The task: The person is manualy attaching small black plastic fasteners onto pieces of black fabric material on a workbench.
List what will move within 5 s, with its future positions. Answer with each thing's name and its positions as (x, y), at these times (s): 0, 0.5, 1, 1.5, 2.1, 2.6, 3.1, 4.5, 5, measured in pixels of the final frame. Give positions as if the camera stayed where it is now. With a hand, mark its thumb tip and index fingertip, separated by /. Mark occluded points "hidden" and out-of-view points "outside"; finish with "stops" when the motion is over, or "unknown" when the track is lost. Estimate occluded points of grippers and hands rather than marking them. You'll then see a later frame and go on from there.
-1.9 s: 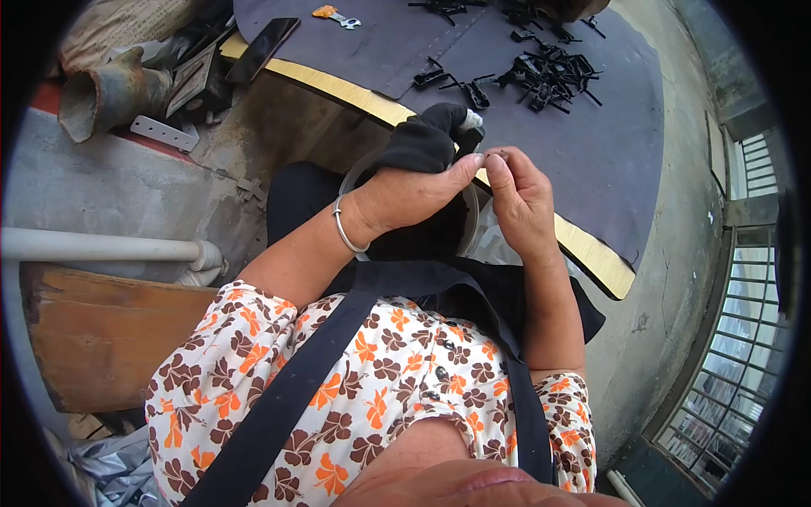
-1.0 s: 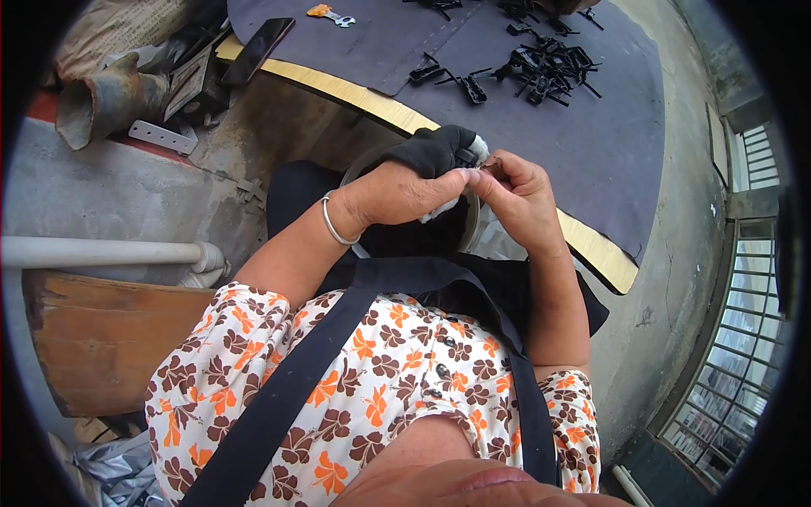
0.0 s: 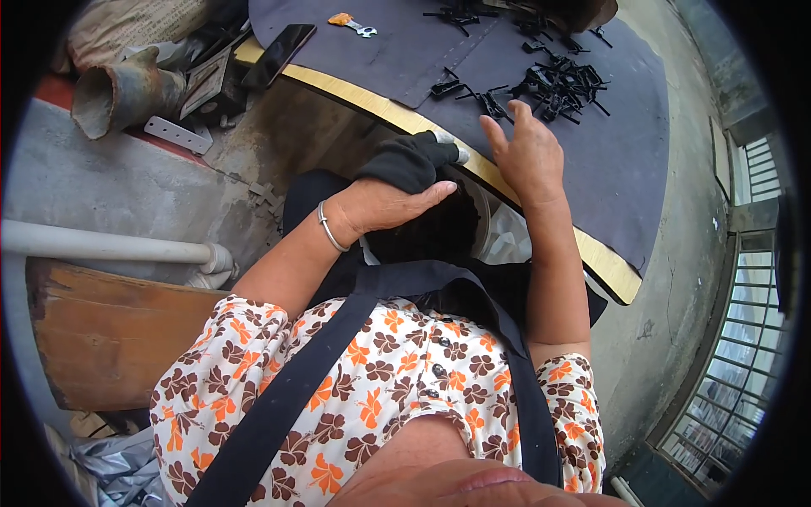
black plastic fastener: (490, 105) (495, 185) (481, 164) (480, 159) (464, 143) (470, 160) hidden hidden hidden
black plastic fastener: (446, 87) (446, 87) (446, 87) (446, 87) (446, 87) (446, 87) (446, 87) (494, 151) (486, 174)
small thin metal tool: (497, 180) (506, 189) (505, 156) (500, 166) (495, 177) (483, 163) (513, 156) (510, 154) (538, 154)
left hand: (446, 178)/(455, 155) (480, 176)/(488, 152) (480, 173)/(484, 157) (473, 170)/(477, 153) (466, 158)/(472, 137) (469, 174)/(481, 154) (451, 150)/(434, 134) (480, 144)/(481, 127) (478, 163)/(483, 161)
right hand: (489, 120)/(508, 115) (493, 191)/(499, 179) (486, 160)/(493, 170) (480, 160)/(477, 179) (484, 178)/(485, 170) (477, 172)/(481, 189) (500, 162)/(506, 188) (502, 160)/(504, 169) (530, 155)/(531, 163)

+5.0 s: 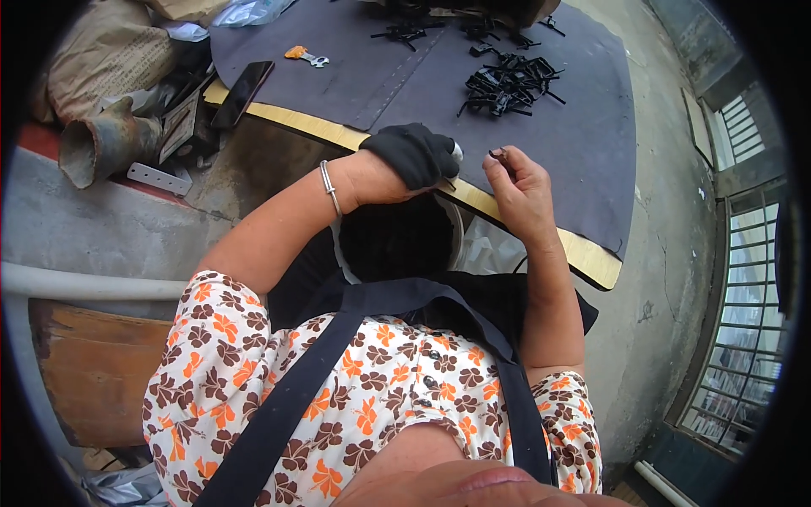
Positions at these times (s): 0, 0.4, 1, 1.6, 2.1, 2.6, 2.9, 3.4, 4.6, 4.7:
black plastic fastener: (445, 184) (456, 172) (435, 169) (450, 165) (445, 167) (425, 144) (449, 172) (436, 171) hidden hidden
pile of black plastic fasteners: (511, 85) (511, 85) (511, 85) (511, 85) (511, 85) (511, 85) (511, 85) (511, 85) (531, 96) (531, 95)
small thin metal tool: (494, 156) (481, 166) (455, 185) (475, 172) (471, 178) (468, 183) (469, 180) hidden (508, 138) (509, 139)
left hand: (436, 175)/(441, 171) (429, 176)/(438, 175) (409, 148)/(428, 158) (444, 172)/(448, 161) (446, 173)/(453, 149) (434, 164)/(439, 138) (445, 182)/(459, 157) (433, 195)/(438, 188) (496, 126)/(524, 105) (497, 127)/(525, 104)
right hand: (486, 159)/(489, 166) (468, 177)/(460, 148) (465, 174)/(445, 147) (453, 173)/(466, 171) (450, 171)/(453, 185) (461, 187)/(458, 176) (455, 184)/(460, 181) (438, 182)/(443, 199) (503, 137)/(512, 127) (502, 139)/(512, 128)

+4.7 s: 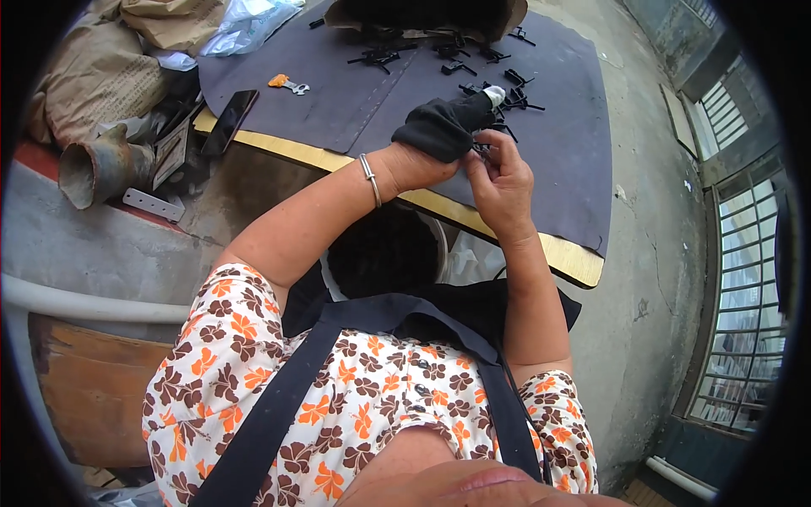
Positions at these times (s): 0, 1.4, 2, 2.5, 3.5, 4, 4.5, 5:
pile of black plastic fasteners: (498, 104) (460, 120) stops
black plastic fastener: hidden (464, 159) (464, 159) (464, 159) (476, 160) (425, 186) (429, 185) (415, 171)
small thin metal tool: (480, 150) (465, 176) (446, 180) (447, 199) hidden hidden hidden (449, 194)
left hand: (467, 139)/(492, 113) (432, 203)/(439, 186) (429, 199)/(423, 190) (423, 202)/(437, 179) (400, 181)/(410, 157) (434, 192)/(437, 178) (432, 197)/(433, 187) (425, 191)/(420, 192)
right hand: (474, 150)/(482, 138) (448, 182)/(455, 191) (439, 189)/(431, 204) (438, 204)/(441, 190) (476, 173)/(494, 165) (426, 221)/(440, 197) (444, 191)/(450, 206) (441, 200)/(440, 200)

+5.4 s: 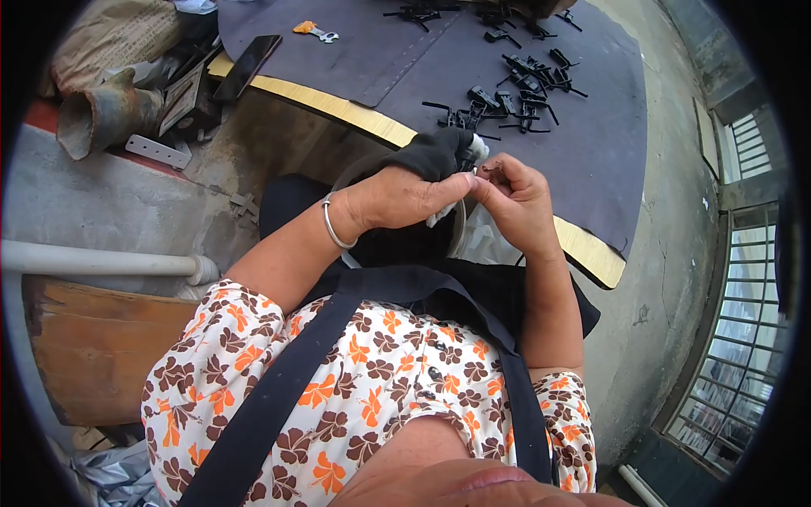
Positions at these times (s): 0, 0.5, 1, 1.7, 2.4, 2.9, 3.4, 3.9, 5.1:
black plastic fastener: (451, 118) (451, 118) (451, 118) (472, 153) (456, 130) (461, 152) hidden hidden hidden
black plastic fastener: (473, 114) (473, 114) (473, 114) (473, 114) (473, 114) (473, 114) (473, 114) (453, 175) (467, 155)
small thin metal tool: (484, 170) (488, 159) (492, 151) (482, 162) (471, 176) (478, 164) (470, 140) hidden hidden
left hand: (466, 172)/(473, 149) (454, 180)/(453, 177) (439, 152)/(442, 136) (469, 172)/(471, 160) (453, 153)/(452, 152) (461, 169)/(471, 153) (424, 168)/(420, 151) (438, 165)/(449, 148) (465, 170)/(462, 160)
right hand: (470, 176)/(477, 178) (457, 169)/(458, 189) (494, 156)/(501, 147) (484, 159)/(486, 175) (475, 176)/(472, 169) (472, 168)/(478, 180) (450, 140)/(475, 148) (460, 182)/(473, 173) (473, 160)/(469, 176)

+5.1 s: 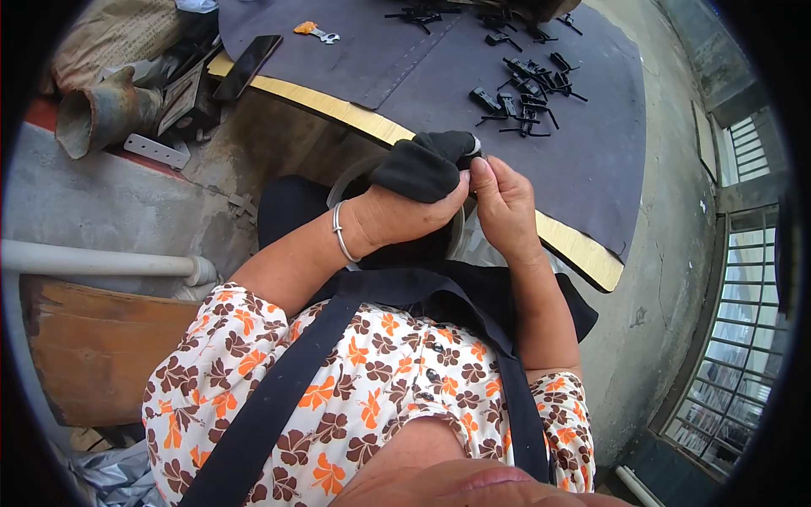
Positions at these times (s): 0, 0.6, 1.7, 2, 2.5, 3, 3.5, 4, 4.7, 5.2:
black plastic fastener: (525, 122) (525, 122) (531, 133) (522, 153) (478, 162) (464, 163) (450, 162) (452, 161) (428, 139) (448, 160)
small thin metal tool: hidden (498, 161) (516, 169) (520, 171) (472, 199) (461, 203) (482, 161) (474, 175) (464, 194) (473, 169)
left hand: (466, 174)/(463, 164) (465, 179)/(475, 166) (428, 153)/(439, 139) (427, 149)/(435, 139) (466, 176)/(460, 159) (452, 167)/(460, 143) (451, 178)/(455, 160) (451, 168)/(455, 145) (425, 138)/(441, 116) (450, 174)/(461, 155)
right hand: (474, 164)/(469, 180) (478, 170)/(483, 172) (536, 146)/(544, 145) (519, 171)/(525, 168) (480, 194)/(475, 185) (456, 197)/(454, 187) (465, 163)/(474, 169) (461, 166)/(461, 182) (460, 199)/(456, 185) (469, 172)/(476, 178)

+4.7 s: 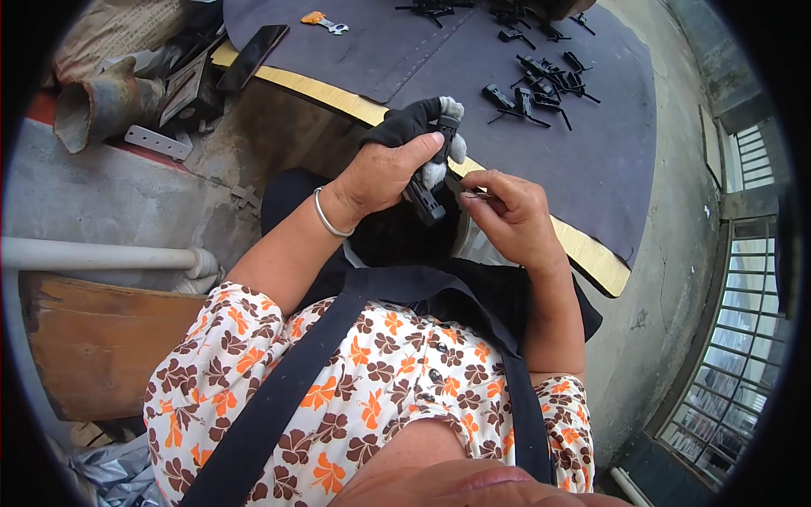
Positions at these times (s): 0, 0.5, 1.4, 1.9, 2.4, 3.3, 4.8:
black plastic fastener: (444, 137) (464, 160) hidden hidden hidden hidden hidden
black plastic fastener: (523, 101) (523, 101) (523, 101) (525, 118) (491, 145) (478, 136) hidden
small thin metal tool: (476, 194) (487, 169) (445, 201) (467, 191) (492, 180) (490, 159) hidden
left hand: (441, 135)/(457, 113) (465, 173)/(476, 154) (430, 139)/(429, 133) (472, 117)/(474, 107) (482, 148)/(482, 134) (476, 152)/(473, 144) (449, 131)/(450, 117)
right hand: (473, 199)/(469, 184) (483, 172)/(490, 178) (438, 210)/(451, 186) (530, 138)/(530, 128) (476, 172)/(491, 169) (490, 162)/(489, 159) (501, 129)/(513, 125)

